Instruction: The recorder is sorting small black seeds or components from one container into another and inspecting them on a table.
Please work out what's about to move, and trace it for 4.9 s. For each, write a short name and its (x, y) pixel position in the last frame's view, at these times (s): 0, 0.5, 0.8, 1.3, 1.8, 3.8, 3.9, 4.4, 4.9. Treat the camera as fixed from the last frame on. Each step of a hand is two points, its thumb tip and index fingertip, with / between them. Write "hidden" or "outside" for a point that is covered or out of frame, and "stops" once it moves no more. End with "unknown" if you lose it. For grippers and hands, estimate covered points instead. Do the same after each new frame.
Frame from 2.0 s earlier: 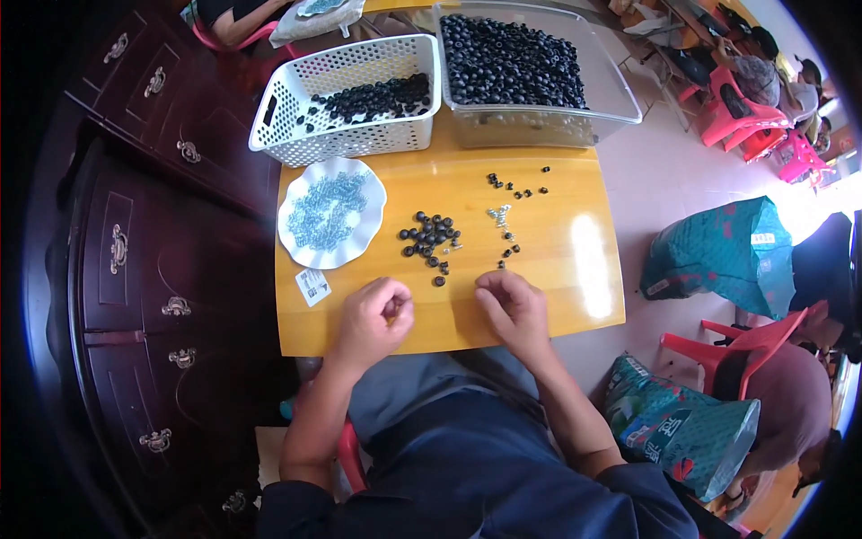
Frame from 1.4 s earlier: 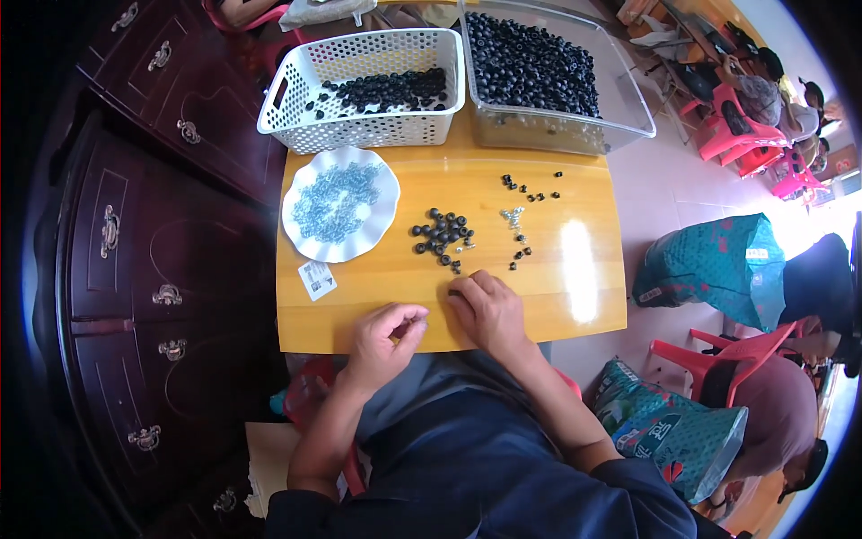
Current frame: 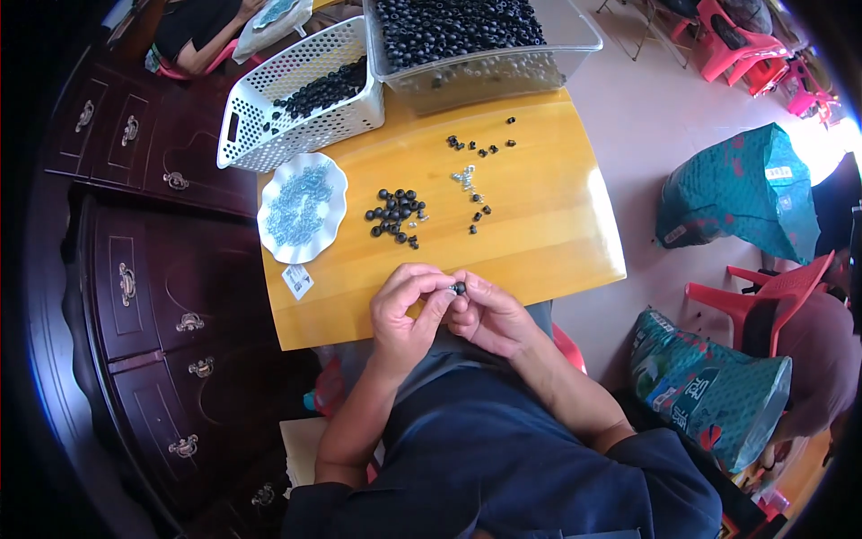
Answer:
round black cap: (459, 287) (460, 283) (454, 287) (466, 285) (467, 280) (452, 316) (451, 316) (432, 312) (439, 306)
left hand: (447, 290)/(447, 283) (454, 298)/(453, 290) (448, 296)/(447, 289) (420, 278)/(416, 259) (413, 255)/(415, 244) (451, 327)/(443, 301) (450, 330)/(444, 303) (444, 329)/(424, 313) (448, 318)/(429, 303)
right hand: (474, 278)/(456, 281) (475, 274)/(460, 283) (470, 277)/(452, 289) (476, 276)/(460, 289) (480, 271)/(463, 284) (459, 303)/(448, 316) (457, 303)/(447, 316) (436, 305)/(431, 318) (443, 297)/(441, 313)

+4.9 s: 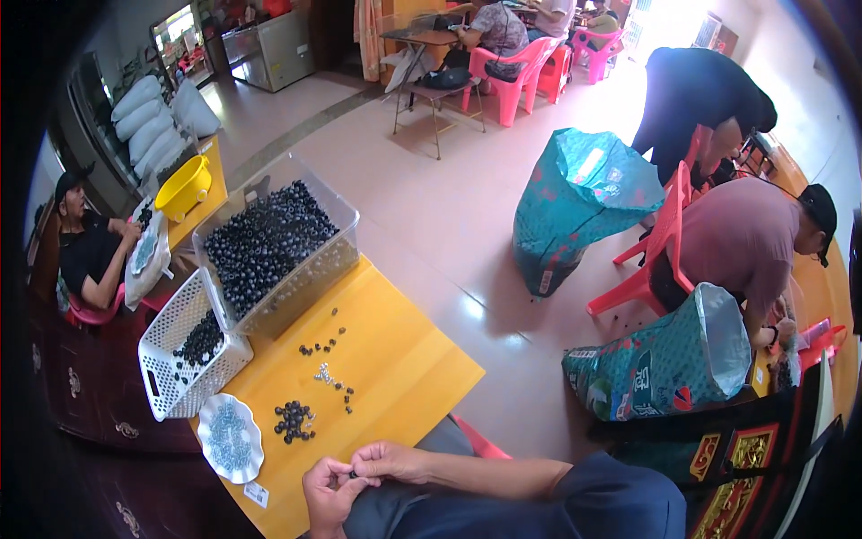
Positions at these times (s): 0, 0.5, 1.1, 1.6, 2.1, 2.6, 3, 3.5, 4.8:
round black cap: (353, 473) (356, 473) (344, 454) hidden hidden hidden hidden hidden hidden
round black cap: (288, 439) (288, 439) (288, 439) (288, 439) (292, 436) (308, 446) (340, 466) (342, 466) (343, 451)
small metal spring: hidden hidden hidden hidden (309, 423) (309, 423) (309, 423) (308, 421) (352, 453)
left hand: (368, 478)/(348, 473) (370, 478)/(349, 472) (346, 460)/(343, 449) (205, 386)/(196, 369) (310, 436)/(306, 428) (321, 451)/(318, 443) (351, 470)/(349, 460) (307, 429)/(302, 419) (350, 457)/(346, 450)
right hand: (354, 465)/(363, 476) (357, 464)/(364, 475) (369, 450)/(364, 460) (362, 454)/(361, 463) (362, 451)/(360, 461) (361, 451)/(357, 460) (359, 453)/(355, 456) (358, 455)/(349, 458) (361, 444)/(347, 447)

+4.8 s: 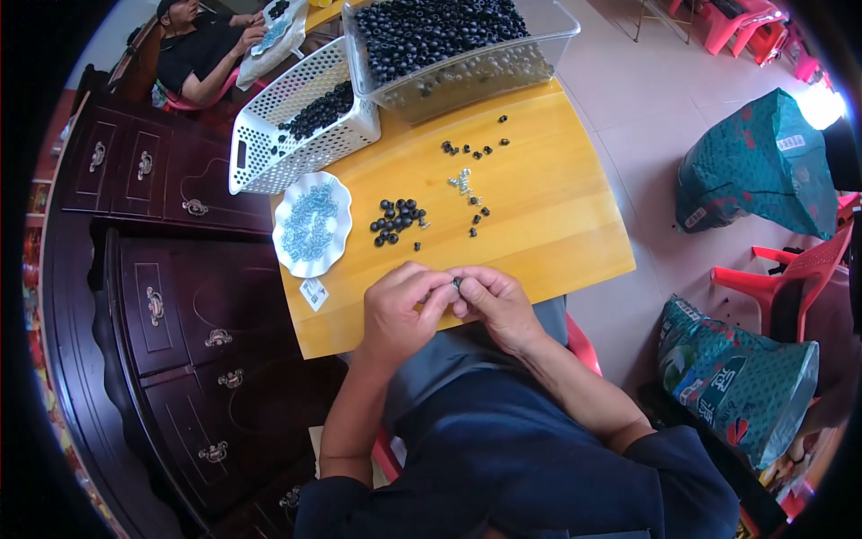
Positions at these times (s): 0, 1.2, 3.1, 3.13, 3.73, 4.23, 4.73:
round black cap: (457, 282) (448, 280) (446, 286) (447, 287) (440, 288) (440, 290) (461, 281)
small black plug: (416, 247) hidden hidden hidden (426, 285) (426, 289) (454, 282)
left hand: (448, 289)/(448, 279) (409, 259)/(410, 250) (436, 295)/(435, 287) (435, 295)/(434, 287) (428, 293)/(427, 285) (429, 296)/(426, 290) (444, 290)/(443, 284)
right hand: (467, 279)/(448, 275) (456, 274)/(433, 274) (454, 282)/(440, 279) (454, 282)/(440, 279) (449, 286)/(443, 282) (447, 290)/(440, 286) (466, 286)/(460, 276)

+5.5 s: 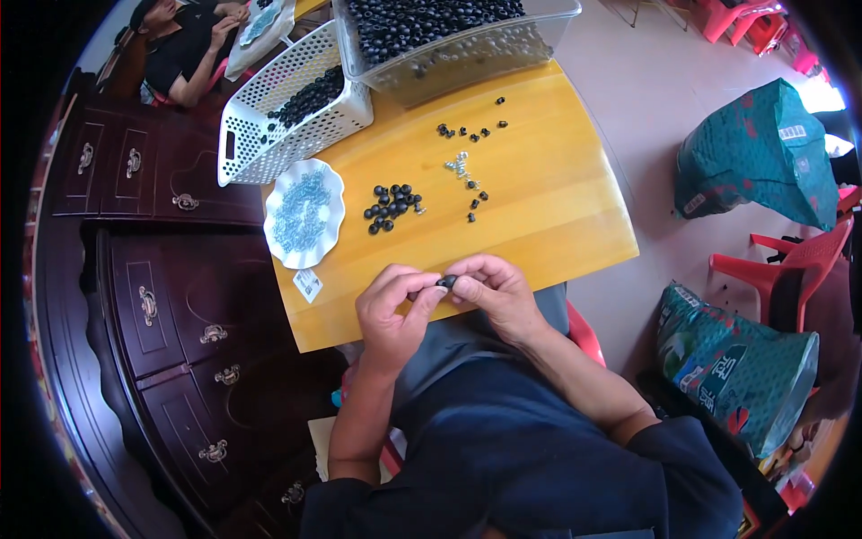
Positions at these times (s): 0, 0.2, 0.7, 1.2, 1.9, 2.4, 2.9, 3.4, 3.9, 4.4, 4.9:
round black cap: (448, 282) (448, 281) (447, 284) (448, 289) (449, 294) (447, 298) (446, 303) (447, 303) (448, 304) (450, 288) (449, 288)
left hand: (439, 286)/(434, 278) (441, 289)/(434, 279) (439, 291)/(432, 284) (444, 300)/(433, 290) (447, 307)/(450, 282) (453, 307)/(451, 281) (454, 310)/(449, 291) (450, 313)/(446, 298) (451, 313)/(449, 295) (446, 300)/(441, 294) (441, 297)/(437, 295)
right hand: (459, 282)/(450, 273) (460, 282)/(448, 272) (458, 283)/(444, 275) (461, 282)/(444, 281) (463, 285)/(456, 273) (459, 291)/(437, 294) (461, 296)/(441, 300) (462, 296)/(440, 302) (463, 295)/(439, 302) (466, 285)/(444, 284) (464, 284)/(441, 283)

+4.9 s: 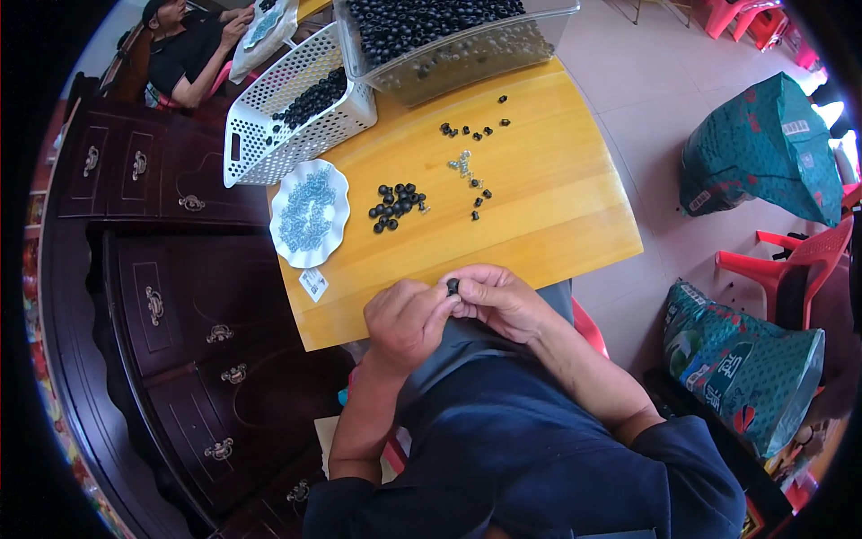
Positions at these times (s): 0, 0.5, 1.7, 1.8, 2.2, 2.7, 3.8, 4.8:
round black cap: (453, 286) (447, 307) (444, 307) (443, 307) (442, 301) (349, 244) hidden hidden
left hand: (445, 295)/(441, 292) (455, 322)/(454, 292) (461, 321)/(454, 306) (458, 318)/(451, 304) (455, 308)/(447, 297) (353, 253)/(351, 241) (410, 223)/(412, 210) (406, 214)/(406, 200)
right hand: (468, 281)/(445, 281) (458, 302)/(442, 306) (458, 301)/(447, 307) (455, 298)/(446, 306) (451, 288)/(443, 298) (454, 285)/(442, 297) (467, 281)/(455, 291) (468, 279)/(459, 289)

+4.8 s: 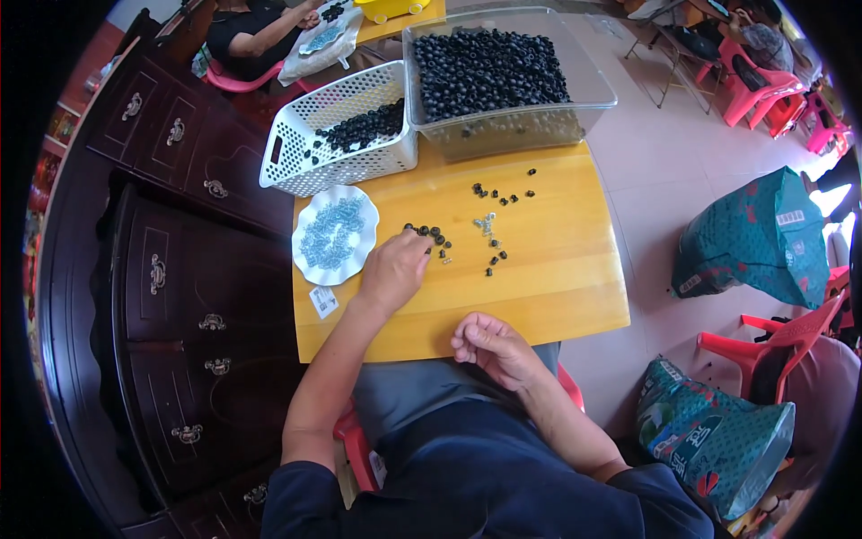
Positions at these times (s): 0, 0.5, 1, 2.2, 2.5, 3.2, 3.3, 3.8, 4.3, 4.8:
small black plug: (442, 252) (442, 252) (442, 252) (442, 252) (442, 252) (442, 252) (442, 252) (442, 252) (442, 252) (448, 268)
small metal spring: (446, 260) (446, 260) hidden (461, 311) (463, 313) (459, 318) (460, 319) hidden hidden hidden
left hand: (426, 257)/(429, 244) (463, 323)/(470, 310) (444, 271)/(446, 261) (454, 316)/(452, 308) (453, 318)/(455, 309) (450, 316)/(458, 310) (452, 317)/(459, 311) (459, 325)/(470, 313) (439, 264)/(433, 252) (440, 274)/(437, 272)
right hand: (474, 326)/(463, 333) (483, 313)/(460, 313) (486, 313)/(469, 312) (473, 321)/(472, 302) (471, 324)/(470, 304) (463, 329)/(462, 314) (464, 328)/(463, 312) (468, 323)/(469, 307) (471, 321)/(474, 306) (475, 319)/(477, 302)

